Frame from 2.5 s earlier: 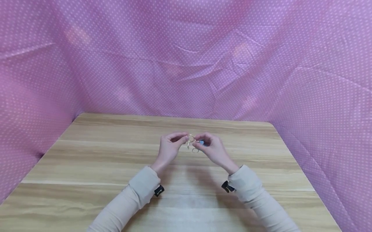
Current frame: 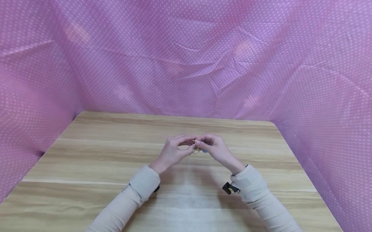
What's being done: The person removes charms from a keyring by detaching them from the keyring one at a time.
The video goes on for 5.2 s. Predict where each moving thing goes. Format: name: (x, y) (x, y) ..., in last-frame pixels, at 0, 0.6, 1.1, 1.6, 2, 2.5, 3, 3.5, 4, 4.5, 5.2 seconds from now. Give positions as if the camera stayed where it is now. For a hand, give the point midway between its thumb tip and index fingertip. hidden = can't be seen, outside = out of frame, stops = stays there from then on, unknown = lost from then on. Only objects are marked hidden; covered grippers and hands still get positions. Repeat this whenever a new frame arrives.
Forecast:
blue charm with gold clasp: (205, 150) (204, 152) (205, 154) (207, 151) (208, 149) (207, 149) (207, 145) (209, 145) (210, 144) (209, 144) (205, 145)
right hand: (193, 142) (192, 144) (194, 146) (195, 148) (196, 150) (197, 151) (196, 146) (197, 146) (198, 144) (197, 144) (194, 146)

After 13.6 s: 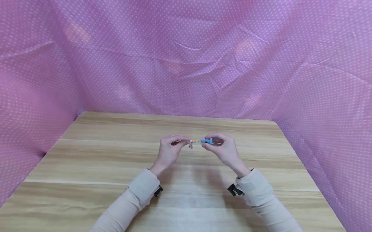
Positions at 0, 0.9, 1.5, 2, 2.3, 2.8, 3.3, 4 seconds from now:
metal keyring with keys: (191, 143) (191, 141) (179, 136) (181, 142) (183, 148) stops
blue charm with gold clasp: (207, 140) (209, 139) (214, 140) (219, 141) (217, 146) (215, 147) stops
left hand: (187, 140) (188, 138) (176, 131) (179, 137) (181, 142) (181, 146) stops
right hand: (201, 141) (202, 139) (208, 140) (213, 141) (211, 147) stops

